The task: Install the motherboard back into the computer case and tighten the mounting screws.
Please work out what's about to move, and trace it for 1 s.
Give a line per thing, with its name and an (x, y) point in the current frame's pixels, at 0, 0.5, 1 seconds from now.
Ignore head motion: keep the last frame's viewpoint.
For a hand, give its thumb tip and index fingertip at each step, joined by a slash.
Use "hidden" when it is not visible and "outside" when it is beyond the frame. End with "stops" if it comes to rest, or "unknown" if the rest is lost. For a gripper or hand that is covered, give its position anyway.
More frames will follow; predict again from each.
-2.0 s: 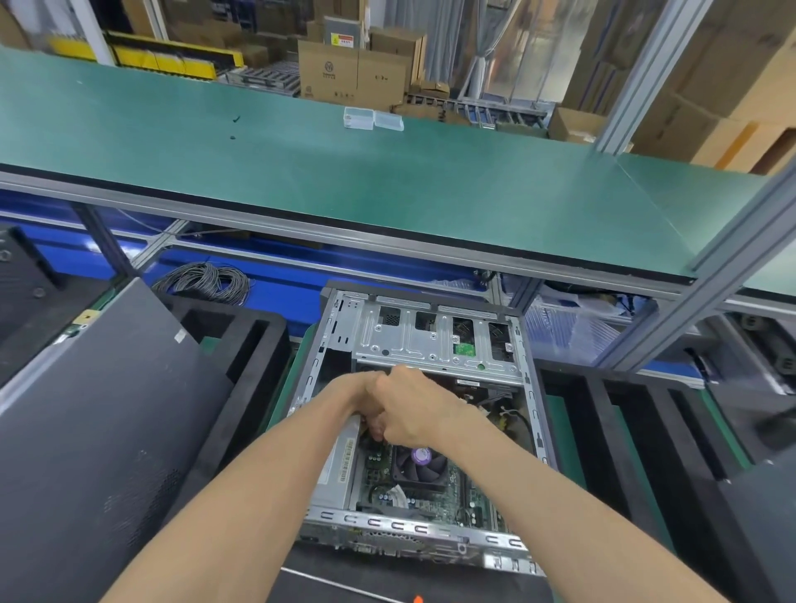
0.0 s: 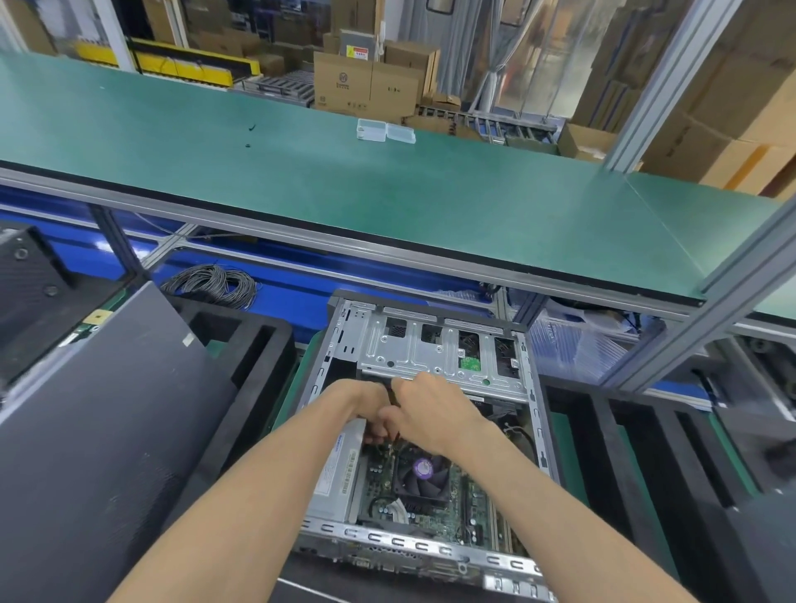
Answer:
yellow-handled screwdriver: hidden (401, 412) (407, 448)
right hand: (384, 404)/(403, 394) (399, 413)/(406, 400) (404, 438)/(411, 439)

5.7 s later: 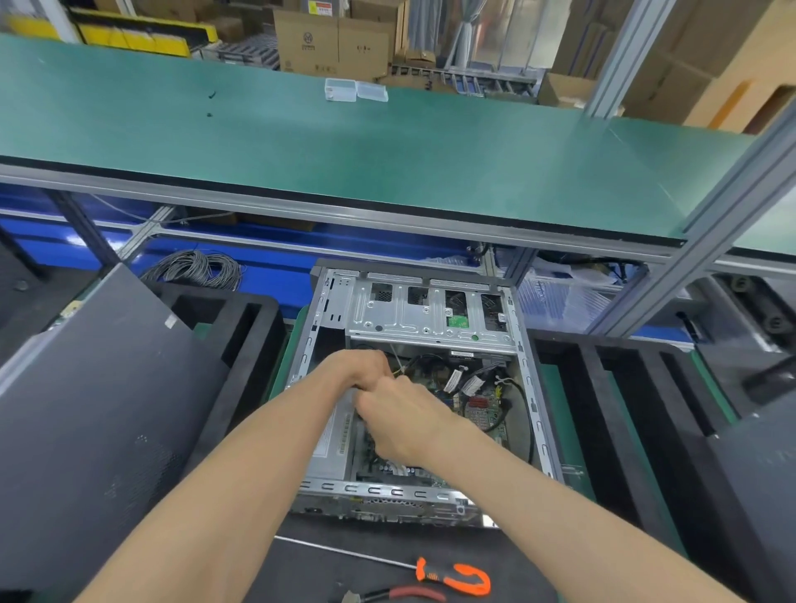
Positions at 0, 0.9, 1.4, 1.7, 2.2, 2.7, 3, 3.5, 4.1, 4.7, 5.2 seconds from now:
CPU cooler with black fan: hidden (418, 440) (418, 430) (418, 429) (421, 427) (423, 426) (427, 429) (428, 429) (426, 426) (459, 369) (594, 345)
yellow-handled screwdriver: hidden (409, 416) (417, 402) (411, 400) (415, 396) (420, 398) (424, 404) (427, 404) (425, 394) (489, 360) (625, 360)
left hand: (380, 386)/(378, 384) (379, 399)/(380, 401) (382, 391)/(384, 396) (375, 386)/(377, 386) (370, 402)/(370, 397) (367, 423)/(383, 385) (370, 415)/(389, 392) (375, 407)/(390, 394) (378, 397)/(382, 389) (437, 356)/(451, 330) (576, 386)/(597, 309)
right hand: (386, 416)/(373, 413) (425, 407)/(407, 406) (409, 442)/(417, 398) (408, 463)/(418, 399) (415, 459)/(423, 402) (414, 457)/(421, 394) (417, 458)/(424, 396) (419, 460)/(425, 399) (420, 458)/(427, 398) (441, 401)/(457, 356) (568, 377)/(586, 323)

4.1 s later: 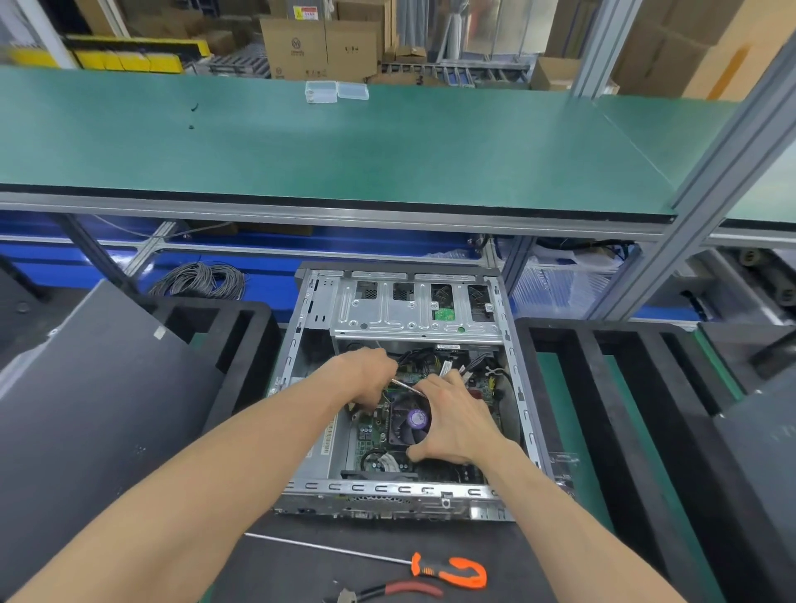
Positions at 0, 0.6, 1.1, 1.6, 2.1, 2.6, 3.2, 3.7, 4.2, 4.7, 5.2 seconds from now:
CPU cooler with black fan: (414, 421) (438, 362) (573, 329) (635, 366) (604, 385) (595, 399) (588, 402) (581, 404) stops
yellow-handled screwdriver: (412, 389) (470, 352) (619, 343) (676, 387) (656, 406) (647, 408) (599, 348) (493, 356) (470, 380) stops
left hand: (367, 395)/(369, 387) (413, 350)/(428, 323) (552, 372)/(573, 291) (624, 398)/(627, 334) (591, 415)/(596, 365) (585, 427)/(583, 373) (579, 295)/(592, 298) (440, 317)/(447, 328) (392, 400)/(406, 396) (405, 388)/(414, 377) (437, 404)/(434, 374)
right hand: (407, 454)/(415, 394) (419, 395)/(436, 349) (546, 363)/(564, 307) (633, 399)/(644, 352) (650, 420)/(633, 383) (638, 414)/(626, 383) (581, 356)/(568, 324) (485, 368)/(491, 360) (469, 382)/(474, 380) stops

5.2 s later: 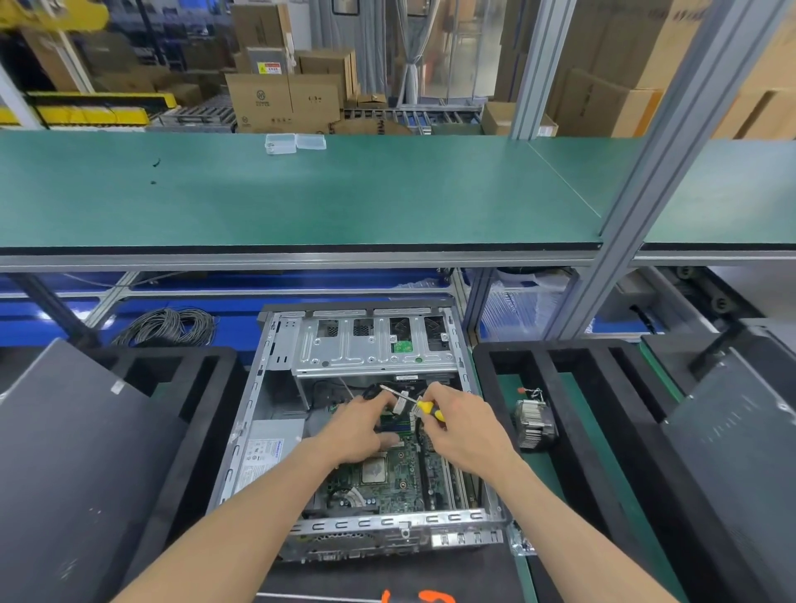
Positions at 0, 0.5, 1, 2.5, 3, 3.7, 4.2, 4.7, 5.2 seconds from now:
yellow-handled screwdriver: (424, 405) (427, 401) (430, 397) (498, 543) stops
black SATA cable: hidden (390, 393) (405, 411) (434, 440) (434, 442) (435, 437) (430, 417) (432, 410) (435, 396)
left hand: (400, 435)/(396, 406) (382, 398)/(389, 395) (411, 424)/(406, 425) (431, 407)/(419, 420) (430, 408)/(422, 421) (431, 402)/(428, 410) (430, 373)/(428, 394) (432, 381)/(428, 398) (426, 379)/(438, 389)
right hand: (423, 408)/(428, 409) (424, 403)/(429, 406) (425, 400)/(431, 401) (499, 475)/(501, 469) (505, 492)/(501, 481) (490, 388)/(482, 382) (443, 389)/(439, 388) (440, 395)/(439, 379) (460, 385)/(449, 372)

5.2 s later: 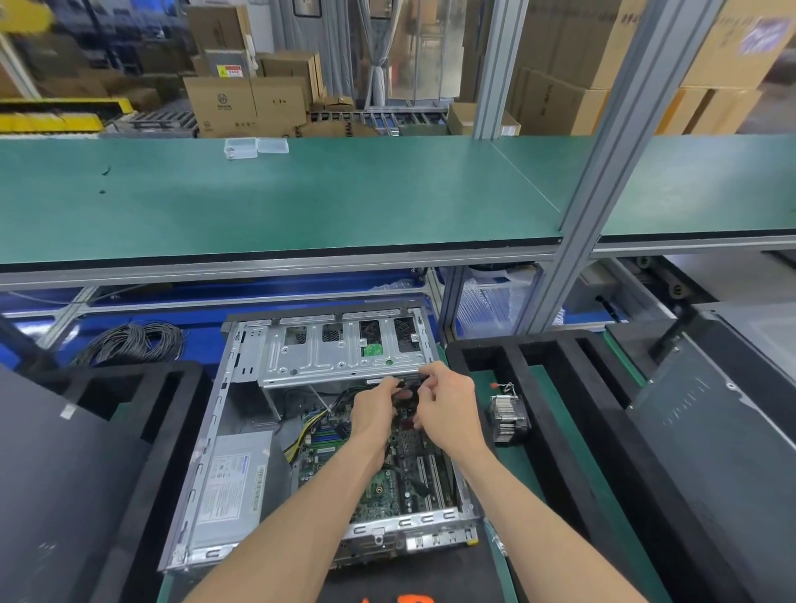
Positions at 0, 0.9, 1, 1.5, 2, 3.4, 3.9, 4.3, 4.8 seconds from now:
black SATA cable: (405, 398) (411, 393) (408, 392) (362, 373) (353, 402) (370, 405) (371, 402) (351, 411) (352, 404)
left hand: (396, 381)/(409, 390) (417, 386)/(407, 389) (407, 392)/(399, 399) (367, 339)/(369, 366) (336, 401)/(344, 410) (341, 407)/(341, 409) (370, 402)/(361, 395) (321, 337)/(334, 357) (333, 330)/(353, 333)
right hand: (429, 385)/(419, 372) (429, 385)/(418, 372) (428, 384)/(418, 372) (403, 402)/(393, 383) (377, 436)/(363, 404) (385, 425)/(387, 402) (384, 408)/(386, 413) (388, 415)/(385, 411) (388, 420)/(367, 394)

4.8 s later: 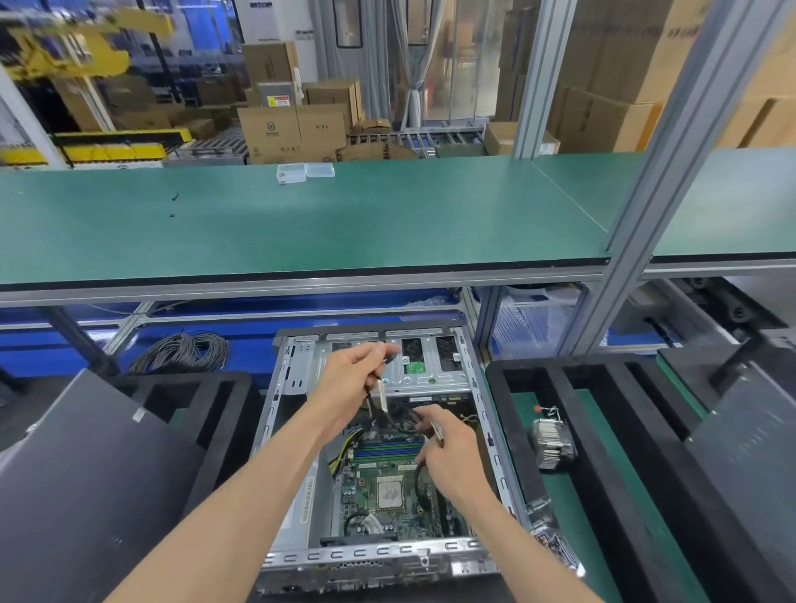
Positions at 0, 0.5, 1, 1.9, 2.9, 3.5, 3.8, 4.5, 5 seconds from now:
black SATA cable: (400, 421) (406, 414) (460, 384) (592, 484) (579, 510) stops
red-handled cutting pliers: hidden hidden hidden outside outside outside outside (403, 432) (400, 451)
left hand: (381, 347)/(400, 351) (372, 355)/(390, 359) (409, 391)/(417, 403) (445, 422)/(449, 431) (396, 469)/(389, 481) (394, 481)/(375, 503) (389, 481)/(374, 501) (360, 465)/(365, 467) (364, 441)/(352, 419)
right hand: (432, 439)/(412, 412) (432, 413)/(426, 432) (492, 383)/(483, 401) (633, 491)/(639, 472) (368, 568)/(383, 555) outside outside (404, 415)/(431, 441) (379, 425)/(416, 449)

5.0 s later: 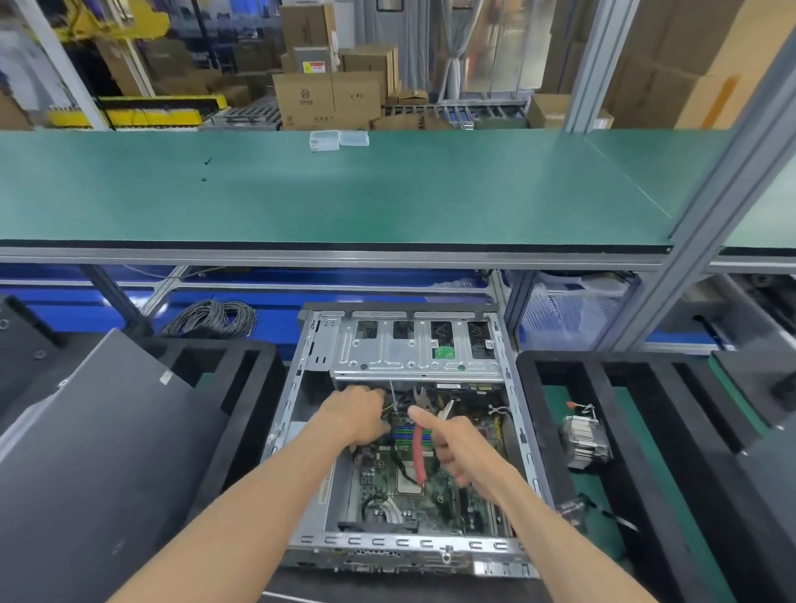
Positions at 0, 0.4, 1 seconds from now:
left hand: (387, 423)/(375, 399) (404, 411)/(393, 405) (394, 401)/(394, 415)

